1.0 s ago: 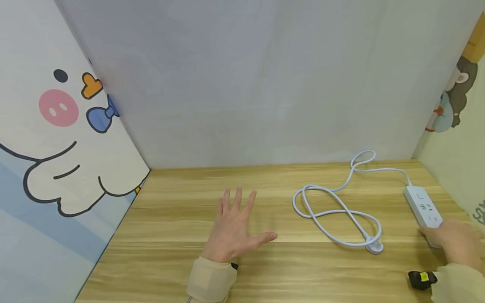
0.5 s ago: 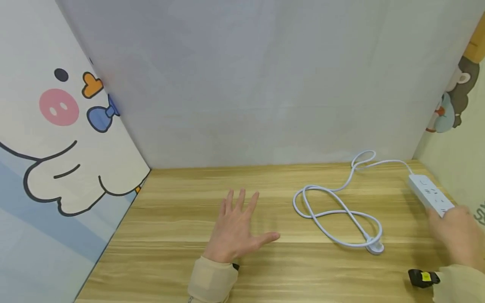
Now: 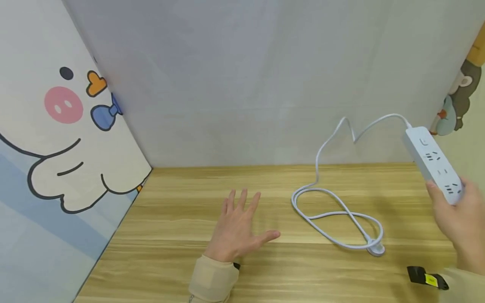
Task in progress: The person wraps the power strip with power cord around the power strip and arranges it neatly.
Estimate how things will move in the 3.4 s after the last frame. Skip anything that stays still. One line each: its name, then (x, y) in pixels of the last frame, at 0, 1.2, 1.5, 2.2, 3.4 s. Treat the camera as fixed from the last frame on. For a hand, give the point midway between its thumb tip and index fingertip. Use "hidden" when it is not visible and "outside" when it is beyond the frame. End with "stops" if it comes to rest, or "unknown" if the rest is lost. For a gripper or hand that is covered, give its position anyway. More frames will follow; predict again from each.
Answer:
white power strip with cord: (435, 165) (394, 154) (438, 143) (464, 146) (462, 159)
left hand: (264, 207) (260, 191) (260, 192) (241, 193) (246, 197)
right hand: (430, 179) (389, 170) (425, 163) unknown

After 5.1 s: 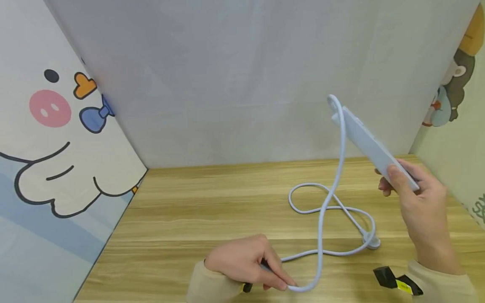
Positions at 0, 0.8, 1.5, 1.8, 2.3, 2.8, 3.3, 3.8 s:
white power strip with cord: (377, 150) (349, 232) (338, 193) (351, 171) (357, 162) (371, 153) stops
left hand: (285, 277) (233, 189) (245, 184) (265, 195) (267, 201) (269, 211) (262, 214) (265, 216)
right hand: (375, 165) (359, 220) (341, 196) (354, 178) (360, 173) (373, 166) (374, 164) (376, 164)

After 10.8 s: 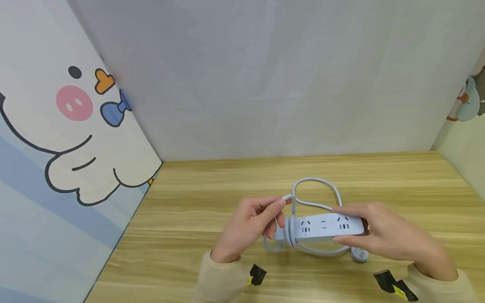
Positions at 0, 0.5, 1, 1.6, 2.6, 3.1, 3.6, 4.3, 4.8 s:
white power strip with cord: (319, 226) (319, 201) (316, 191) (370, 150) (361, 160) (349, 226) (325, 257) (324, 193) (352, 162)
left hand: (284, 202) (294, 204) (301, 211) (291, 213) (270, 205) (270, 209) (274, 207) (295, 212) (296, 220)
right hand: (324, 223) (323, 203) (323, 194) (368, 163) (371, 171) (361, 204) (334, 242) (330, 198) (357, 170)

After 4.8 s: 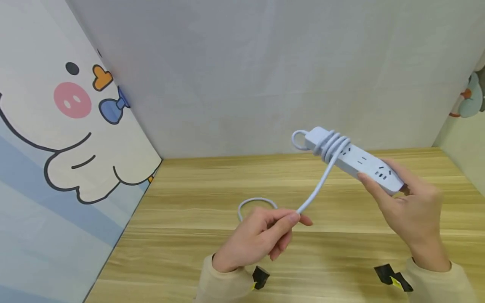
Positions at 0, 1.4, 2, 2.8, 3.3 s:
white power strip with cord: (355, 159) (334, 223) (325, 226) (326, 217) (329, 182)
left hand: (298, 218) (269, 201) (266, 190) (288, 199) (294, 206)
right hand: (359, 167) (345, 209) (333, 218) (329, 216) (334, 188)

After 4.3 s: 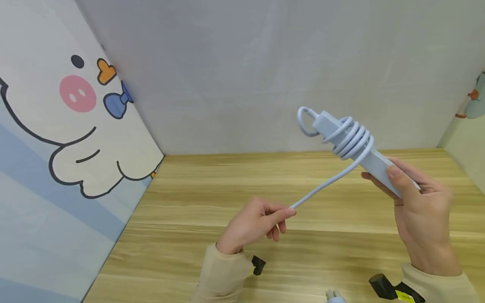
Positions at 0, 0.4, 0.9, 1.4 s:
white power strip with cord: (365, 153) (371, 152) (341, 197) (327, 243)
left hand: (288, 212) (287, 214) (273, 204) (263, 192)
right hand: (374, 163) (380, 166) (356, 189) (338, 233)

